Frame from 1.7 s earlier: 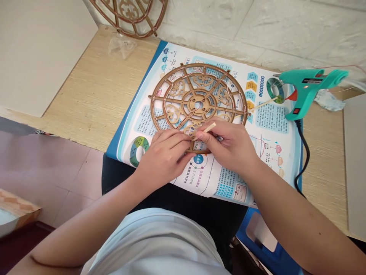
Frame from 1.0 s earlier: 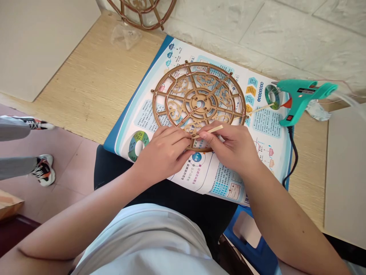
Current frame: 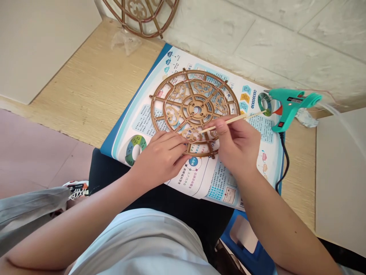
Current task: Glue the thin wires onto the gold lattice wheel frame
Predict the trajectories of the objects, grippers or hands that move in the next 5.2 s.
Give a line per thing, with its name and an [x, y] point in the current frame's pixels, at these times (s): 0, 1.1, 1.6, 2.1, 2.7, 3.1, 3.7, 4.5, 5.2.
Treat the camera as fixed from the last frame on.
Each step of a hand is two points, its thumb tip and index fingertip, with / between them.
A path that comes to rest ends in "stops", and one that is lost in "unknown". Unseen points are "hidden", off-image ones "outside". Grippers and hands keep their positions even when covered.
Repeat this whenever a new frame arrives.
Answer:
short wooden stick: [222, 124] hidden [262, 148] stops
long wooden chopstick: [255, 115] hidden hidden [319, 39] [228, 128] [220, 119] [228, 115] [220, 109] [187, 109]
gold lattice wheel frame: [196, 110] [195, 108] [185, 107] [182, 108] [184, 108] [183, 107] [184, 108] stops
left hand: [190, 154]/[187, 153] [189, 154]/[187, 153] [186, 156]/[184, 156] [186, 155]/[183, 156] [189, 155]/[183, 156] [189, 155]/[183, 156] [189, 154]/[182, 154] [191, 139]/[195, 116] [192, 136]/[201, 126]
right hand: [213, 121]/[206, 129] [247, 119]/[253, 112] [247, 100]/[250, 88] outside/[362, 43] [240, 120]/[232, 127] [195, 133]/[194, 140] [188, 135]/[193, 147] [188, 134]/[190, 144] [197, 139]/[194, 143]

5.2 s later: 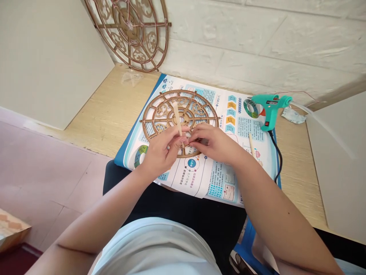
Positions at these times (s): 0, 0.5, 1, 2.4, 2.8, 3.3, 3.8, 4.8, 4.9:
long wooden chopstick: [178, 120] [172, 124] [172, 122] [177, 125] [176, 129] [179, 127] [177, 130] [168, 127] [168, 126]
left hand: [183, 139]/[189, 131] [181, 140]/[189, 128] [181, 139]/[189, 126] [182, 141]/[192, 130] [180, 142]/[191, 132] [180, 141]/[191, 132] [181, 142]/[192, 132] [175, 141]/[183, 130] [175, 141]/[184, 130]
right hand: [191, 143]/[189, 146] [187, 143]/[189, 147] [185, 141]/[189, 146] [189, 144]/[183, 153] [186, 142]/[183, 146] stops

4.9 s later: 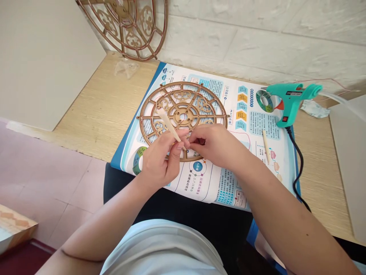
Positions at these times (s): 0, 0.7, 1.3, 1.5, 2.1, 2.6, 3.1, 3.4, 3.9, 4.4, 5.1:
long wooden chopstick: [170, 127] [190, 130] [225, 127] [228, 126] [229, 116] [227, 119] [218, 115] [223, 120] [146, 165] [176, 206] hidden
left hand: [179, 145]/[190, 132] [184, 145]/[197, 131] [179, 160]/[178, 150] [182, 159]/[179, 149] [183, 159]/[179, 150] [182, 160]/[178, 150] [182, 159]/[179, 149] [181, 159]/[179, 149] [181, 159]/[179, 149] [182, 161]/[179, 151] [182, 162]/[178, 151]
right hand: [189, 144]/[189, 149] [190, 151]/[185, 149] [186, 149]/[182, 152] [186, 149]/[183, 153] [186, 149]/[181, 151] [184, 148]/[181, 150] [182, 144]/[178, 146] [183, 147]/[181, 141] [182, 146]/[181, 150] [188, 148]/[183, 153] [187, 150]/[187, 159]

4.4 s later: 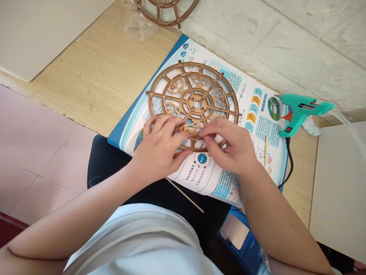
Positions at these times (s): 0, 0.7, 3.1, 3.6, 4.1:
long wooden chopstick: [184, 194] hidden [141, 160] [115, 164] hidden
left hand: [191, 150]/[189, 139] [191, 152]/[189, 139] [138, 161]/[137, 159] [107, 165]/[106, 162] unknown

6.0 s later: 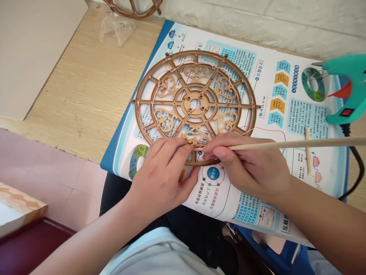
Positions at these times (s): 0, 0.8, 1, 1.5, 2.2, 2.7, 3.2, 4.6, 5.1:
long wooden chopstick: [283, 145] [276, 117] [273, 121] [264, 119] [296, 108] [302, 82] [291, 96] [251, 121] [253, 106]
right hand: [210, 145]/[203, 159] [200, 146]/[195, 147] [199, 148]/[194, 152] [198, 146]/[196, 150] [199, 146]/[197, 152] [200, 144]/[189, 149] [202, 145]/[199, 152] [203, 151]/[196, 150] [201, 151]/[191, 149]

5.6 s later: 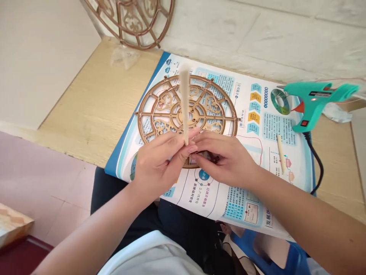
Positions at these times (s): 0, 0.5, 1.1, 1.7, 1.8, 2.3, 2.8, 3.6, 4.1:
long wooden chopstick: [185, 111] [163, 115] [146, 128] [155, 111] [156, 109] [167, 102] [128, 143] [198, 215] [198, 209]
left hand: [195, 146]/[206, 138] [191, 149]/[210, 129] [192, 149]/[208, 129] [193, 150]/[210, 135] [193, 150]/[210, 133] [192, 150]/[205, 131] [191, 154]/[196, 147] [192, 193]/[200, 188] [195, 193]/[201, 189]
right hand: [196, 153]/[188, 156] [199, 155]/[193, 157] [197, 153]/[192, 159] [197, 152]/[195, 158] [197, 152]/[194, 158] [192, 149]/[194, 155] [190, 148]/[195, 153] [191, 149]/[194, 153] [199, 155]/[197, 157]

